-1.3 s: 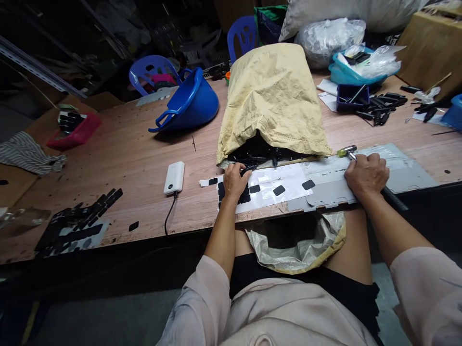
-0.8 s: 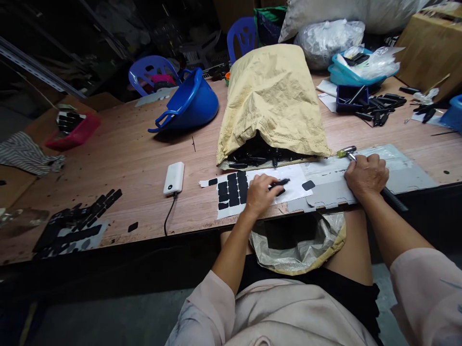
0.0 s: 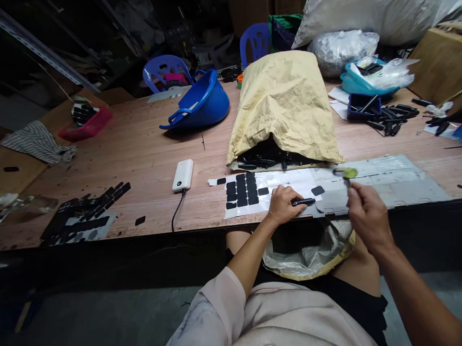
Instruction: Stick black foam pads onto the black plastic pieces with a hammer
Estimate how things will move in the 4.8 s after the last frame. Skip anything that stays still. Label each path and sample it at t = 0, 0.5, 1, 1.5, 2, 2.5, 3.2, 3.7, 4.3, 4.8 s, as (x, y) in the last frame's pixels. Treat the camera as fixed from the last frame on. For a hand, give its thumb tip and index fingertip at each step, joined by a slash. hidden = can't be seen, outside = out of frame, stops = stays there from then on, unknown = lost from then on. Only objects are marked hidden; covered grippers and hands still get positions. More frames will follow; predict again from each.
small hammer with yellow-green head: (348, 183) (314, 206) (349, 183) (356, 165) stops
black plastic piece: (302, 202) (300, 202) (303, 203) (303, 202) (301, 242) hidden hidden hidden hidden hidden
black plastic piece: hidden hidden hidden hidden hidden hidden hidden hidden (282, 176) (298, 194)
left hand: (304, 206)/(302, 201) (306, 206)/(303, 202) (304, 206)/(302, 202) (305, 206)/(301, 201) (302, 247)/(301, 242) (292, 260)/(296, 255) (294, 259)/(297, 255) (302, 186)/(299, 186) (280, 180)/(280, 179) (297, 198)/(296, 194)
right hand: (349, 189)/(341, 182) (320, 214)/(309, 200) (350, 190)/(346, 178) (356, 169)/(357, 163) (356, 169)/(358, 166) stops

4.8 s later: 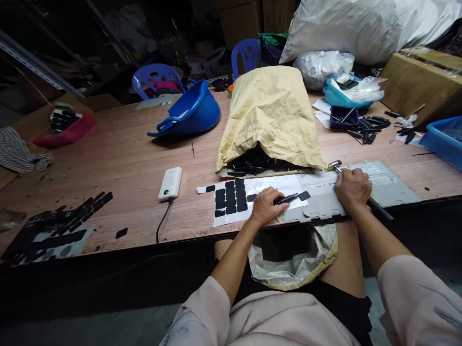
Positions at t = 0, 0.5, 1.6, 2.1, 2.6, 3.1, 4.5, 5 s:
small hammer with yellow-green head: (338, 170) (337, 170) (338, 170) (338, 171) (342, 170) (300, 204) (342, 168) (341, 168)
left hand: (285, 203)/(284, 199) (287, 205)/(286, 200) (286, 204)/(285, 199) (287, 204)/(284, 200) (286, 203)/(285, 200) (288, 206)/(288, 199) (288, 201)/(287, 200) (280, 247)/(278, 250)
right hand: (339, 174)/(342, 172) (339, 174)/(341, 172) (340, 174)/(342, 173) (339, 173)/(342, 172) (342, 173)/(343, 172) (302, 209)/(296, 198) (342, 169)/(345, 169) (342, 171)/(345, 170)

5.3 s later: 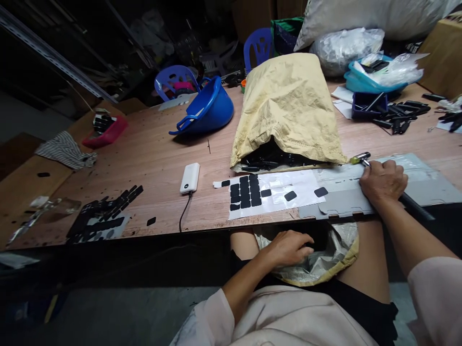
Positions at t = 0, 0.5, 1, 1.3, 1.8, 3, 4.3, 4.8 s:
black plastic piece: hidden (272, 165) (296, 189) (303, 196) stops
left hand: (311, 252)/(315, 244) (270, 167)/(271, 164) (296, 189)/(296, 184) (305, 199)/(305, 193) stops

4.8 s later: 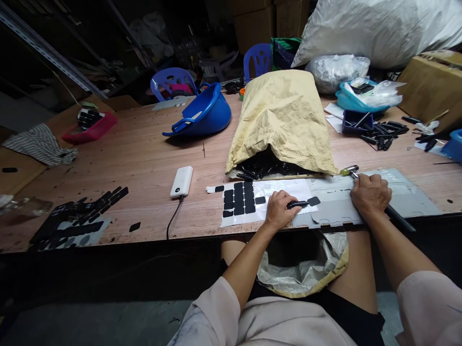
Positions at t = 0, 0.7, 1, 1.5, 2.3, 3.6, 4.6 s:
small hammer with yellow-green head: (354, 175) (312, 207) (307, 210) (316, 207) (351, 181) stops
black plastic piece: (297, 204) (297, 203) (294, 205) (297, 204) (307, 226) hidden hidden
black plastic piece: hidden hidden hidden hidden hidden (255, 187) (300, 203)
left hand: (299, 207)/(299, 202) (298, 206)/(300, 201) (297, 207)/(299, 204) (296, 207)/(298, 204) (307, 232)/(308, 227) (256, 188)/(258, 185) (301, 207)/(300, 200)
right hand: (355, 179)/(356, 177) (315, 212)/(309, 201) (312, 217)/(304, 203) (320, 213)/(313, 200) (352, 184)/(354, 180) stops

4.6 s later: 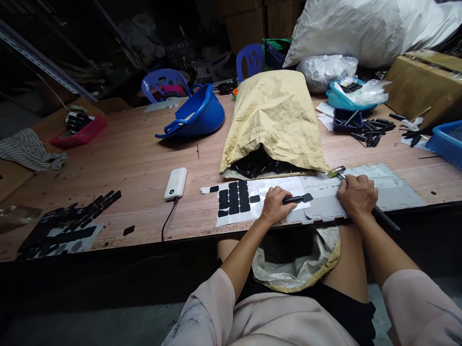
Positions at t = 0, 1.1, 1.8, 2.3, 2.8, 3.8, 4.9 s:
small hammer with yellow-green head: (341, 176) (307, 199) (344, 173) stops
black plastic piece: (293, 200) (290, 201) (292, 201) (305, 256) hidden hidden hidden
bunch of black plastic pieces: hidden hidden hidden hidden hidden (252, 167) (262, 175)
left hand: (294, 204)/(293, 198) (291, 204)/(290, 202) (293, 205)/(291, 201) (305, 259)/(304, 253) (289, 251)/(290, 247) (257, 152)/(249, 155) (276, 188)/(268, 178)
right hand: (342, 181)/(344, 178) (309, 205)/(302, 193) (345, 177)/(344, 172) stops

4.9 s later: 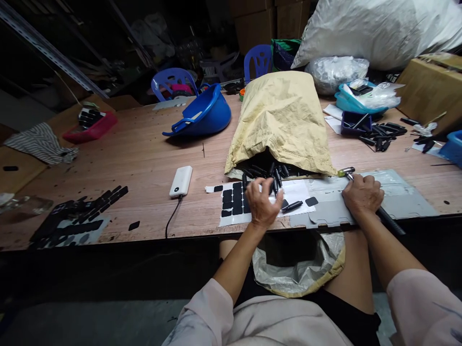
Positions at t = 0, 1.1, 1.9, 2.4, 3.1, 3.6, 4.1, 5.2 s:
small hammer with yellow-green head: (350, 177) (350, 177) (350, 177) (338, 185) (311, 206) (351, 179) stops
black plastic piece: (292, 207) (294, 206) (294, 206) (295, 205) (295, 205) (295, 206) (303, 226) hidden
left hand: (281, 190)/(273, 179) (294, 209)/(293, 205) (297, 211)/(294, 204) (298, 209)/(296, 205) (298, 208)/(298, 205) (297, 209)/(295, 205) (305, 233)/(304, 228) (269, 191)/(269, 187)
right hand: (351, 180)/(352, 177) (351, 180)/(353, 177) (351, 181)/(352, 178) (337, 191)/(335, 183) (313, 213)/(306, 202) (350, 184)/(349, 177) (349, 179)/(352, 175) (349, 180)/(351, 176)

